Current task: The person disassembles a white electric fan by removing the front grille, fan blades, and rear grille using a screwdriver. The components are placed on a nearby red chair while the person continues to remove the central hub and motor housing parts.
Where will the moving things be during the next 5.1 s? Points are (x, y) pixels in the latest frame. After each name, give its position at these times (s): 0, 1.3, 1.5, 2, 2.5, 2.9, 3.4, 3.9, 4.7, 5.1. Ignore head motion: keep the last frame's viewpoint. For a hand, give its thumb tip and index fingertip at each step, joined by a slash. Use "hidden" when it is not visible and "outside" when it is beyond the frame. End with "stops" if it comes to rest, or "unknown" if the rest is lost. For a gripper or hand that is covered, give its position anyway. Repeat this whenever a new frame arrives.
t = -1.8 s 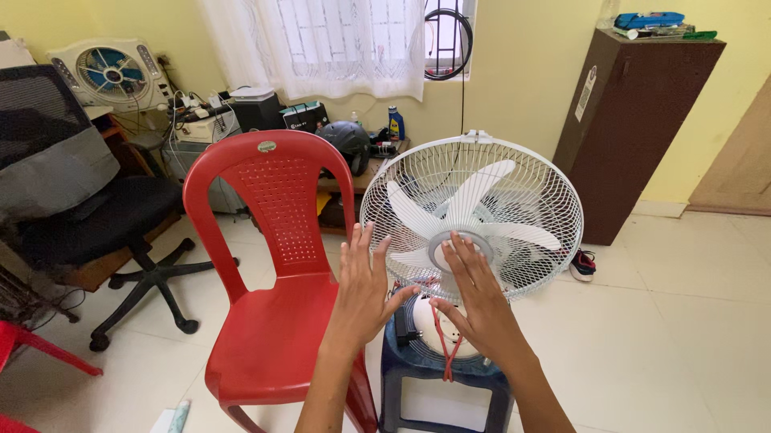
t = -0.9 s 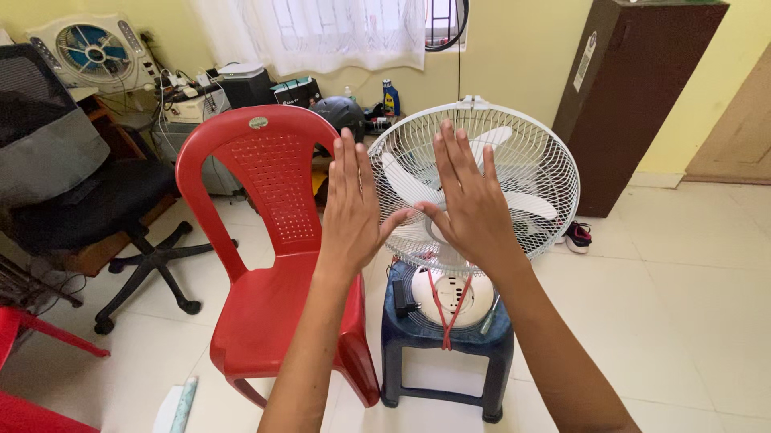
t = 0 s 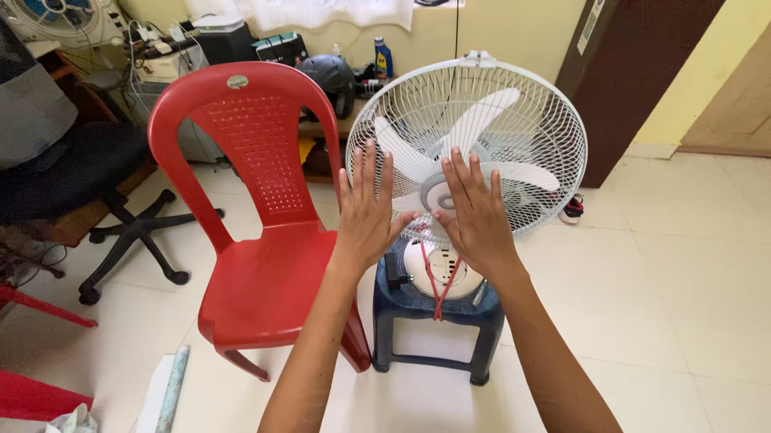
screwdriver with clear blue handle: (481, 292) (457, 285) (469, 221) (537, 82) (542, 71) (523, 69) (525, 66) (521, 62) (515, 66) (522, 62)
white front fan grille: (464, 162) (464, 162) (464, 162) (464, 162) (464, 162) (458, 171) (458, 172) (457, 171) stops
left hand: (422, 213)/(385, 152) (410, 259)/(379, 209) (418, 251)/(383, 197) (442, 206)/(405, 146) (470, 126)/(417, 68) (476, 145)/(447, 62) (478, 145)/(434, 65) stops
right hand: (432, 213)/(446, 159) (454, 279)/(449, 279) (467, 238)/(458, 229) (540, 102)/(534, 102) (549, 77)/(540, 70) (538, 73)/(534, 72) (533, 74)/(534, 64) (546, 58)/(539, 75) (544, 61)/(536, 78) (542, 70)/(531, 66)

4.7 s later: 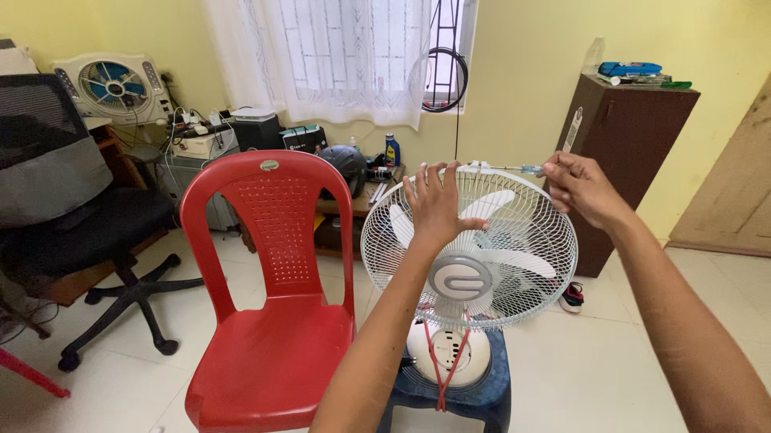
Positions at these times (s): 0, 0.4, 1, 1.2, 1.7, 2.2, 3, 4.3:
right hand: (546, 165)/(541, 178) (545, 172)/(535, 168) (544, 174)/(536, 166) (544, 175)/(535, 168) (544, 175)/(536, 167) (542, 174)/(535, 166) (545, 170)/(551, 170) (547, 165)/(545, 161)

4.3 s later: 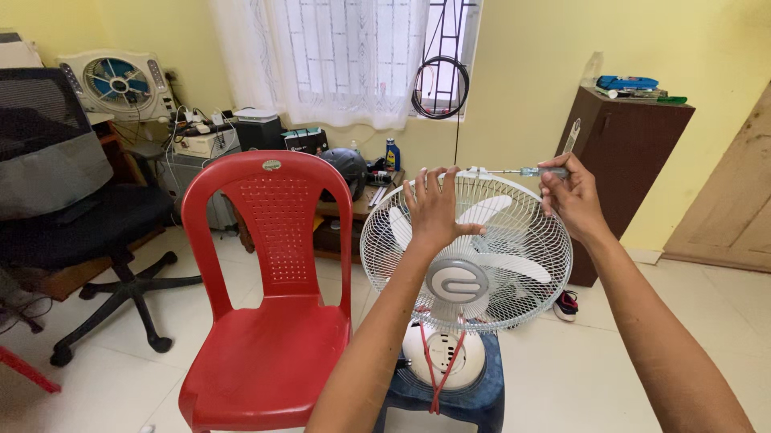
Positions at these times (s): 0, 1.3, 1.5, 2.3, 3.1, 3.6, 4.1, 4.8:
right hand: (544, 173)/(541, 169) (550, 168)/(542, 190) (548, 171)/(541, 192) (546, 175)/(541, 195) (543, 180)/(542, 187) (553, 166)/(550, 190) (549, 164)/(542, 188) (545, 172)/(543, 176)

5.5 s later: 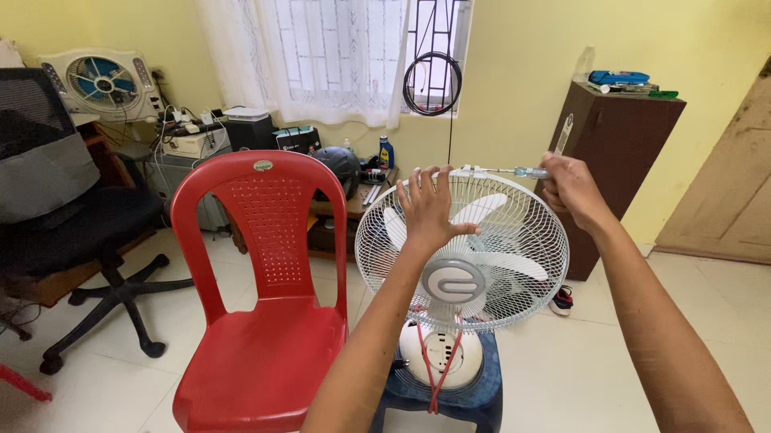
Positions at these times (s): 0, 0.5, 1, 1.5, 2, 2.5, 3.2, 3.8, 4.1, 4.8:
right hand: (546, 155)/(540, 178) (541, 160)/(533, 182) (545, 158)/(538, 173) (541, 162)/(533, 178) (548, 156)/(540, 173) (547, 154)/(534, 172) (540, 168)/(535, 172) (536, 169)/(535, 171) (539, 166)/(532, 174) (534, 176)/(535, 183)

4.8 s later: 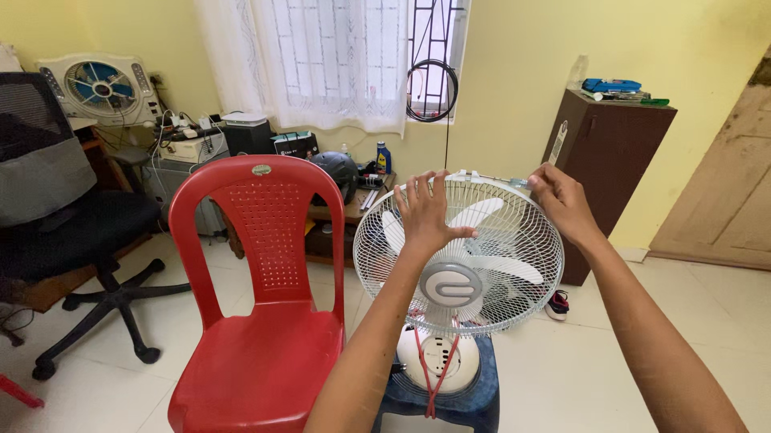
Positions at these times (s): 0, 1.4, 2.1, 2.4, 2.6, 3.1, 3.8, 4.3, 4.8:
screwdriver with clear blue handle: (513, 182) (479, 396) (479, 376) stops
white front fan grille: (458, 259) (462, 254) (453, 248) (452, 253) (457, 259) (465, 260) (463, 260) (464, 261) (472, 275)
left hand: (477, 239)/(443, 173) (481, 240)/(445, 170) (484, 234)/(446, 168) (489, 230)/(445, 181) (487, 218)/(440, 179) (483, 221)/(442, 180) (479, 219)/(458, 170) (483, 220)/(461, 173) (508, 243)/(473, 193)
right hand: (531, 180)/(532, 187) (473, 396)/(477, 404) (471, 357)/(503, 377) (498, 347)/(467, 339) (486, 328)/(457, 314) (484, 323)/(461, 301) (478, 324)/(454, 307) (480, 325)/(451, 310) (478, 322)/(456, 304)

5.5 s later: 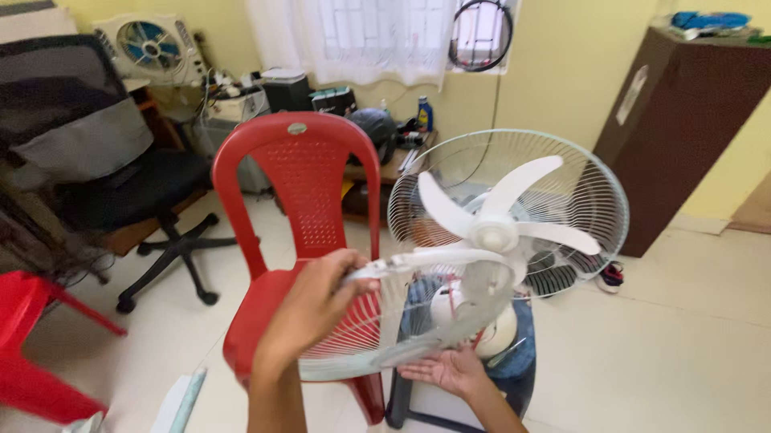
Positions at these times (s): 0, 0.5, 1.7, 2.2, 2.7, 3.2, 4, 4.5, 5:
white front fan grille: (404, 313) (288, 335) (305, 297) stops
left hand: (378, 281)/(366, 275) (320, 330)/(317, 317) (307, 345)/(308, 347) (389, 241)/(363, 218) (389, 219)/(380, 208) (446, 183)/(433, 180) (434, 192)/(431, 176) (437, 192)/(434, 180) (438, 193)/(436, 182)
right hand: (461, 329)/(410, 351) (380, 303)/(348, 315) (475, 319)/(454, 315) (556, 288)/(589, 276) (554, 252)/(601, 235) (485, 246)/(489, 232) (485, 237)/(497, 237) (483, 242)/(498, 240) (487, 244)/(499, 240)

